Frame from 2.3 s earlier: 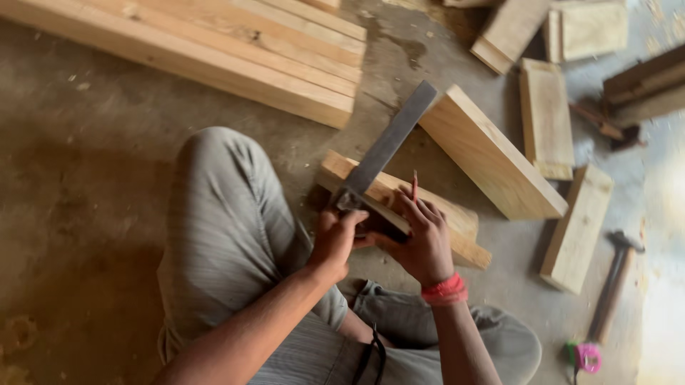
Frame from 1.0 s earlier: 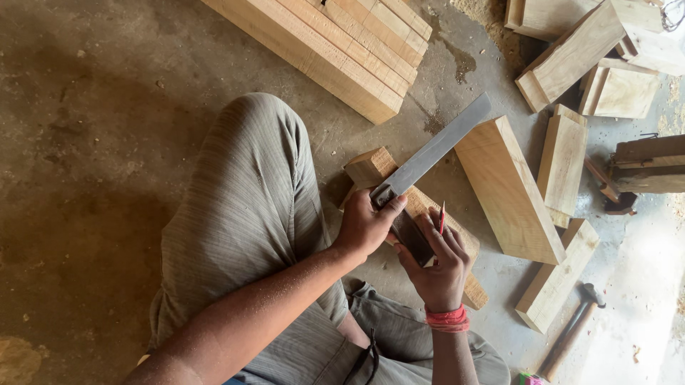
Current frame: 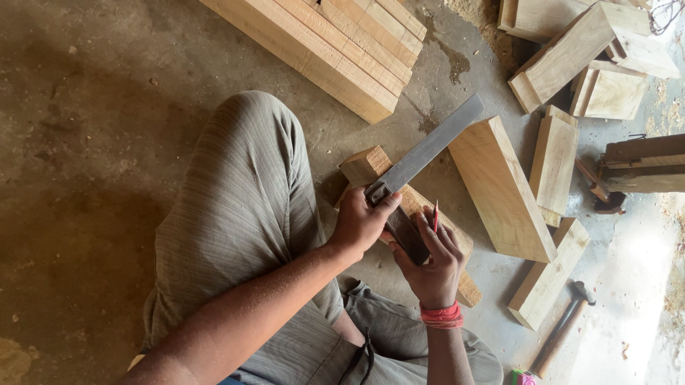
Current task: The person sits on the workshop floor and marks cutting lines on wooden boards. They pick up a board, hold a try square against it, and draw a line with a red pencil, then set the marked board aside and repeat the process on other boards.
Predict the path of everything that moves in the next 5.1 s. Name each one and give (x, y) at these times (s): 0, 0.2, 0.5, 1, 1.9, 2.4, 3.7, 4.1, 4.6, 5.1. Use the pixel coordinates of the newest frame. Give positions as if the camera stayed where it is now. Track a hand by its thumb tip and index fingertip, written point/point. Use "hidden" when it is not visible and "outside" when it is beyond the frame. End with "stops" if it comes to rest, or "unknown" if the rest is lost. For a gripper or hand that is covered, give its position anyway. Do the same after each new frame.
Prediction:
metal try square: (411, 164) (412, 163) (412, 161) (414, 162) (415, 159) (399, 171) (521, 287) outside (555, 320) (464, 249)
red pencil: (436, 219) (436, 218) (436, 218) (439, 217) (458, 216) (399, 149) hidden hidden (519, 318) (482, 268)
golden wooden board with dark corner: (413, 211) (413, 211) (413, 211) (413, 211) (413, 211) (413, 211) (407, 213) (398, 206) (373, 200) (373, 200)
left hand: (397, 194)/(391, 208) (399, 193)/(389, 210) (400, 192)/(391, 208) (401, 192)/(394, 207) (402, 189)/(397, 199) (400, 186)/(401, 193) (470, 316)/(474, 274) (423, 238)/(429, 237) (507, 285)/(491, 281) (477, 209)/(463, 189)
right hand: (394, 246)/(418, 214) (395, 245)/(419, 212) (396, 245)/(419, 213) (397, 245)/(421, 212) (443, 231)/(450, 202) (399, 142)/(393, 160) (466, 326)/(496, 305) (478, 365)/(507, 379) (516, 298)/(511, 306) (484, 267)/(478, 278)

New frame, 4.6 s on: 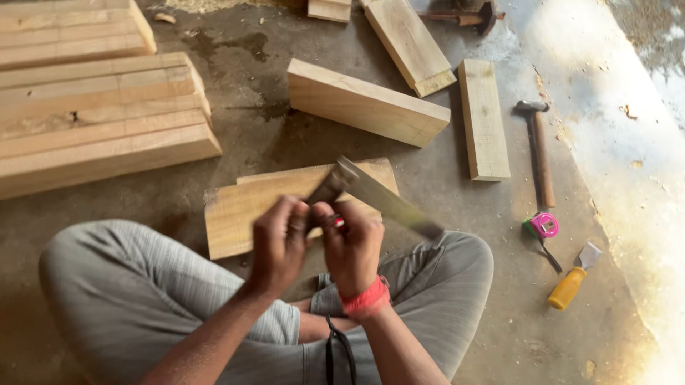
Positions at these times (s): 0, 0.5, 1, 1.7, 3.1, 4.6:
metal try square: (372, 194) (345, 182) (323, 166) (321, 149) (309, 137) (311, 141)
red pencil: (336, 221) (376, 182) (358, 163) (362, 179) (355, 166) (356, 166)
left hand: (304, 205)/(307, 210) (320, 145)/(302, 140) (317, 138)/(291, 132) (317, 137)/(306, 124) (306, 125)/(294, 109) (306, 127)/(294, 110)
right hand: (314, 210)/(325, 217) (374, 180)/(382, 191) (349, 162)/(359, 175) (347, 178)/(352, 186) (339, 164)/(341, 173) (339, 163)/(342, 174)

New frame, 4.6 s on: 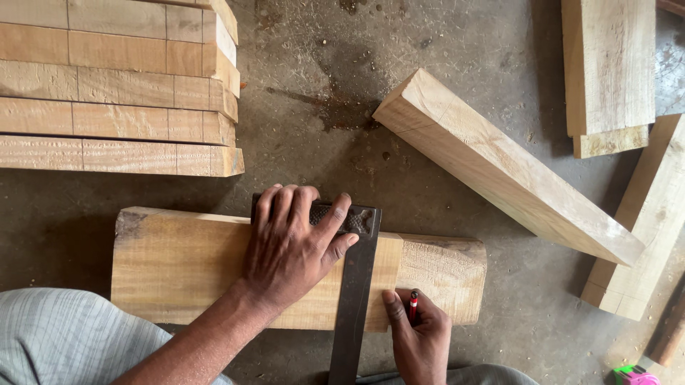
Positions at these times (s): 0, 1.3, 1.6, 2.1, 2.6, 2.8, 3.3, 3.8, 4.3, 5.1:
metal try square: (354, 283) (356, 316) (355, 316) (359, 323) (364, 321) (364, 317) (367, 324) (365, 334) (378, 279) (367, 326)
red pencil: (413, 304) (405, 316) outside (428, 371) (414, 328) (415, 328) (413, 335) outside (394, 236) (381, 307)
left hand: (355, 243)/(344, 198) (358, 266)/(340, 219) (356, 267)/(338, 219) (361, 276)/(346, 224) (366, 276)/(352, 223) (365, 273)/(352, 223) (369, 277)/(351, 227) (367, 284)/(352, 236) (371, 281)/(358, 230) (370, 296)/(352, 246)
right hand: (388, 292)/(385, 298) (395, 316)/(395, 291) outside/(385, 370) (419, 371)/(424, 345) (405, 333)/(411, 307) (406, 333)/(412, 307) (400, 334)/(404, 311) outside (391, 226)/(395, 218) unknown

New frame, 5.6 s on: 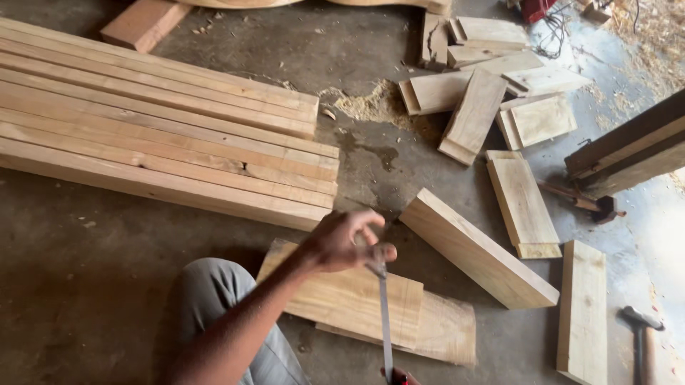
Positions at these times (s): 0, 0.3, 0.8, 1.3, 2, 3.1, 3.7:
metal try square: (383, 299) (355, 283) (259, 276) (270, 276) (285, 299) (359, 224) (343, 273)
red pencil: (396, 376) (368, 374) hidden hidden (392, 319) (479, 351) (478, 366)
golden wooden board with dark corner: (340, 297) (340, 297) (334, 298) (343, 289) (388, 317) (381, 315) (392, 324)
left hand: (390, 258)/(382, 229) (359, 230)/(353, 233) (207, 171)/(241, 176) (227, 174)/(262, 182) (286, 189)/(308, 204) (455, 269)/(445, 234) (423, 311)/(416, 279)
right hand: (370, 356)/(381, 345) (346, 368)/(360, 356) (313, 372)/(343, 290) (333, 328)/(352, 252) (367, 357)/(397, 282) (456, 345)/(472, 366) (466, 360)/(467, 384)

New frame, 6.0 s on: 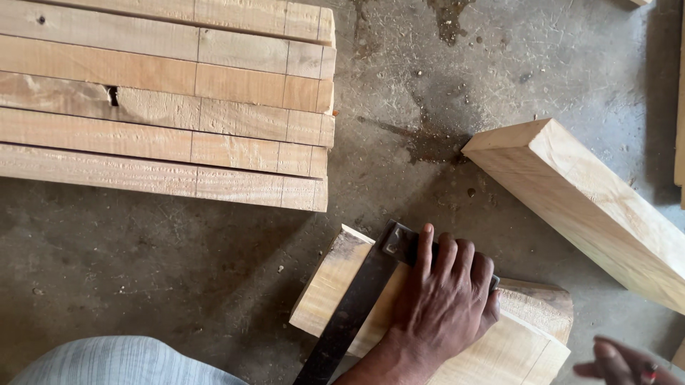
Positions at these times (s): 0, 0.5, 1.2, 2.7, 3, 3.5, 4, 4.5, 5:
metal try square: (362, 293) (361, 292) (359, 293) (339, 331) (334, 344) (361, 290) (440, 358) outside outside
red pencil: hidden (620, 344) (614, 338) (351, 294) (325, 308) (474, 177) (562, 325) (485, 303) (508, 344)
golden wooden board with dark corner: (428, 326) (428, 326) (428, 326) (428, 326) (428, 326) (428, 326) (428, 326) (427, 326) (451, 368)
left hand: (496, 295)/(470, 267) (493, 291)/(469, 265) (491, 289)/(468, 261) (494, 296)/(487, 248) (492, 285)/(473, 252) (493, 290)/(469, 260) (565, 383)/(552, 322) (555, 383)/(546, 315) outside

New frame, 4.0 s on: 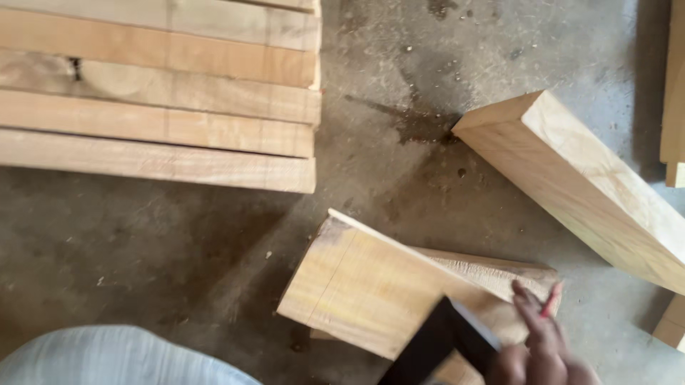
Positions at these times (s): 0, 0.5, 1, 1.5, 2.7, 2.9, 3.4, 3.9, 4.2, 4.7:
metal try square: (430, 340) outside outside outside outside outside stops
red pencil: (549, 303) (474, 285) (498, 323) (478, 320) outside hidden hidden hidden hidden hidden
golden wooden board with dark corner: (401, 305) (417, 309) (442, 348) (406, 346) outside outside outside outside outside outside
pale rough-sawn wooden board: (482, 275) (482, 275) (482, 275) (482, 275) (482, 275) (482, 275) (482, 275) (440, 302) (436, 313) (430, 304)
left hand: (552, 359)/(541, 300) (542, 359)/(534, 293) outside outside outside outside outside/(509, 344) (385, 326)/(475, 341) (399, 328)/(459, 341) (396, 334)/(422, 330)
right hand: (489, 318)/(506, 286) (426, 359)/(467, 280) outside/(465, 288) outside/(470, 325) outside outside outside outside outside outside

